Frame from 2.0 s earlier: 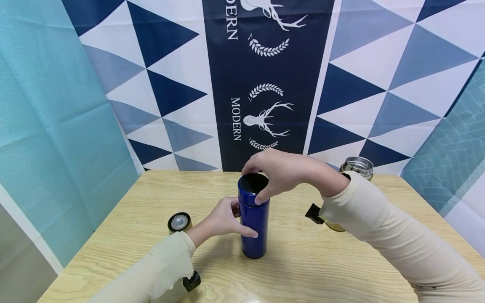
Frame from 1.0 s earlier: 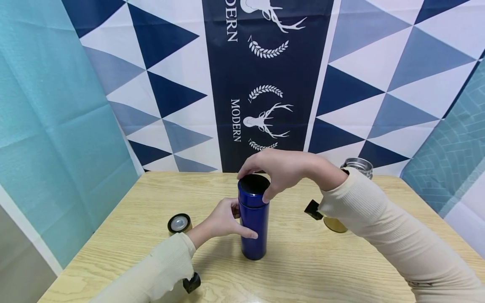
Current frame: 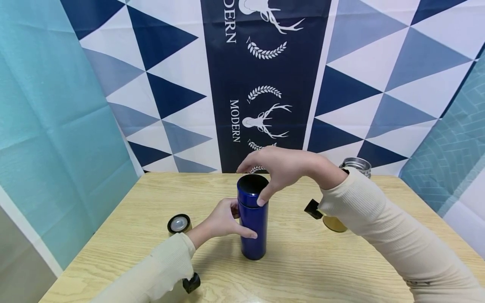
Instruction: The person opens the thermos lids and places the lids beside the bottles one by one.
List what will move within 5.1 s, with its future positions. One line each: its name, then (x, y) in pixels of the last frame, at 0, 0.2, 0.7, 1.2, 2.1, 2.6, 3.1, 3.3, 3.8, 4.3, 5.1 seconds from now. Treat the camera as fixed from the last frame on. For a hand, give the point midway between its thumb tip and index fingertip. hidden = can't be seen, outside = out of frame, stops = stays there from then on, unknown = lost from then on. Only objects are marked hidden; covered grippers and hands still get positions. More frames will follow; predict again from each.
blue thermos lid with black top: (253, 189) (253, 190) (253, 190) (253, 189) (253, 189) (253, 189) (252, 190) (253, 190) (252, 190) (253, 185) (268, 162)
right hand: (256, 188) (258, 183) (259, 190) (259, 189) (261, 189) (260, 189) (261, 188) (261, 190) (263, 190) (263, 186) (278, 160)

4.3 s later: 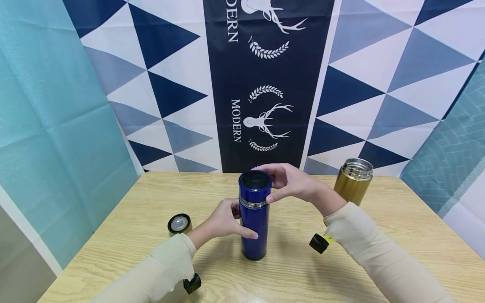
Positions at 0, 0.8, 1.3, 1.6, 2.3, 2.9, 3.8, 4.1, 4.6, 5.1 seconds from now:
blue thermos bottle: (254, 231) (254, 229) (250, 224) (243, 213) (230, 183) stops
blue thermos lid with black top: (255, 185) (270, 162) (283, 167) (287, 173) (287, 196) (291, 212) (292, 216) stops
left hand: (266, 221) (265, 221) (260, 216) (253, 206) (240, 179) (241, 179) unknown
right hand: (265, 186) (280, 160) (292, 165) (296, 170) (292, 193) (293, 209) (295, 215) stops

